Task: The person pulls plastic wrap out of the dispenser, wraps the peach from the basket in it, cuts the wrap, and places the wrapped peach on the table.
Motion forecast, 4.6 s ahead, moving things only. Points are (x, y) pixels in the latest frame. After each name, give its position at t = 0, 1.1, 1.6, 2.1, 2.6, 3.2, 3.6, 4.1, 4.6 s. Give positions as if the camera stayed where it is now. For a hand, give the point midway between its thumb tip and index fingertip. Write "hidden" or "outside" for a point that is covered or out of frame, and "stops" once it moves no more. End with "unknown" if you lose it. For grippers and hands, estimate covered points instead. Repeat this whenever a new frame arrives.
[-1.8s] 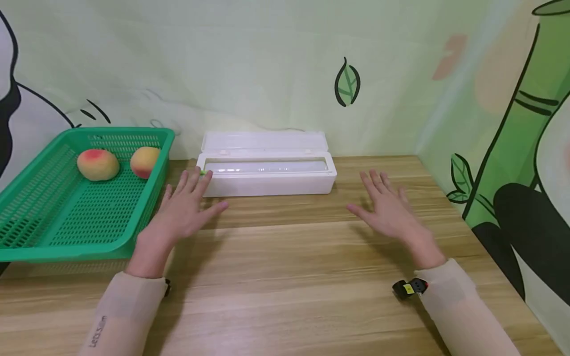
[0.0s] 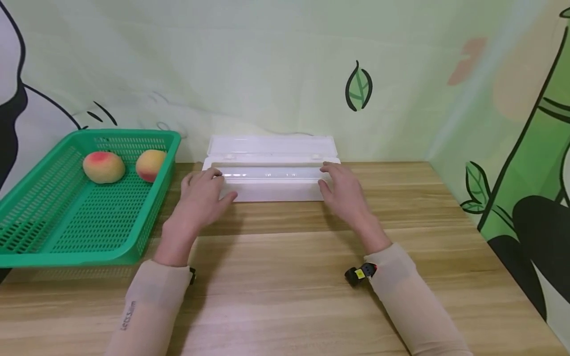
left hand: (231, 189) (240, 181) (236, 181) (235, 176) (235, 169) (224, 165) (222, 167) (222, 163) (221, 159)
right hand: (315, 176) (312, 175) (313, 174) (313, 172) (315, 168) (319, 168) (316, 169) (317, 164) (319, 160)

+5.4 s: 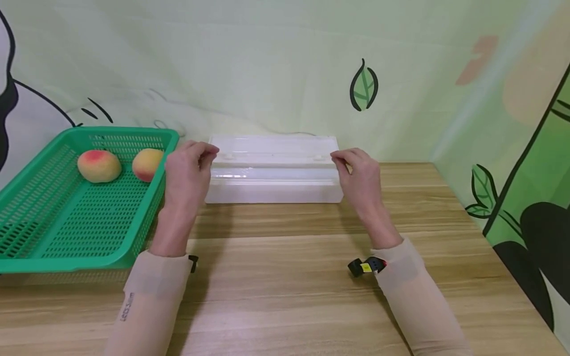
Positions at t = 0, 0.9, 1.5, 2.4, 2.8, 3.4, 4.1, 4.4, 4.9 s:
left hand: (219, 155) (215, 152) (214, 154) (212, 156) (210, 158) (209, 156) (205, 159) (203, 162) (202, 166)
right hand: (326, 159) (330, 157) (332, 159) (335, 161) (336, 162) (339, 161) (343, 162) (343, 163) (346, 168)

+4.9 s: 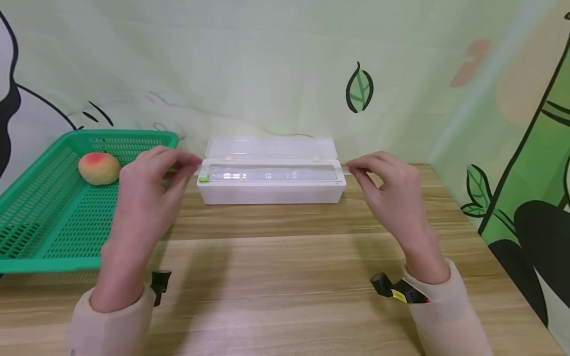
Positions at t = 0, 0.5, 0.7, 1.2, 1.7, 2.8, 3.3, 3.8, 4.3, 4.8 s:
clear plastic wrap sheet: (273, 170) (273, 176) (274, 178) (274, 183) (276, 187) (276, 200) (276, 206) (274, 208) (274, 212) (273, 216)
left hand: (201, 167) (198, 174) (197, 177) (194, 191) (195, 199) (200, 219) (207, 220) (211, 220) (219, 225) (221, 232)
right hand: (342, 168) (345, 172) (347, 176) (349, 184) (354, 190) (355, 206) (351, 207) (336, 210) (328, 218) (328, 232)

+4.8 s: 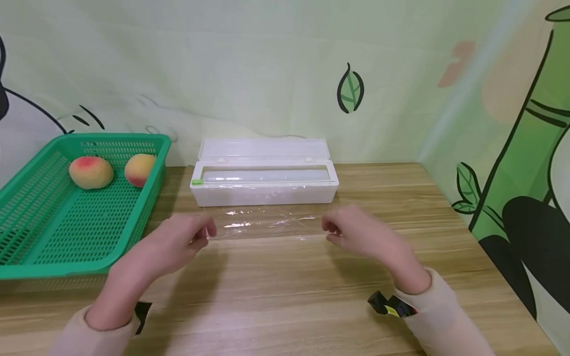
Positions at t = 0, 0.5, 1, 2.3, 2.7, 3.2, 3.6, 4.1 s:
clear plastic wrap sheet: (266, 217) (266, 222) (267, 227) (266, 232) stops
left hand: (215, 234) (214, 245) (221, 259) (218, 257) (221, 247) (224, 229) (193, 197) (169, 158)
right hand: (321, 231) (325, 245) (324, 251) (335, 261) (330, 245) (323, 207) (323, 193) (323, 186)

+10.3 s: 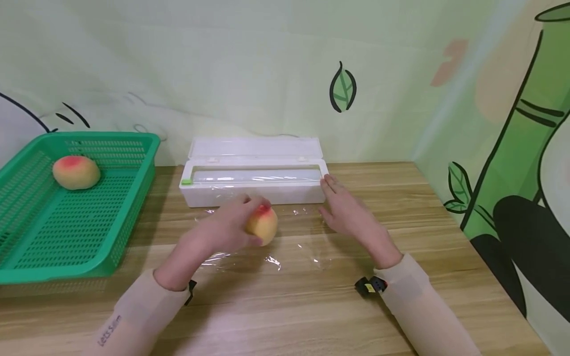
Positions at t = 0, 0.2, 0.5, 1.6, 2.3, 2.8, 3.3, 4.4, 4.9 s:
clear plastic wrap sheet: (256, 232) (256, 232) (256, 232) (256, 232) (256, 232) (256, 232) (263, 232) (263, 223) (263, 215)
yellow-red peach: (260, 224) (262, 228) (262, 234) (258, 237) (258, 237) (258, 237) (258, 237) (260, 233) (261, 223)
left hand: (263, 222) (265, 226) (266, 232) (208, 181) (207, 184) (222, 182) (244, 234) (219, 249) (222, 228)
right hand: (315, 192) (315, 193) (313, 191) (314, 187) (319, 187) (315, 190) (302, 259) (308, 251) (306, 222)

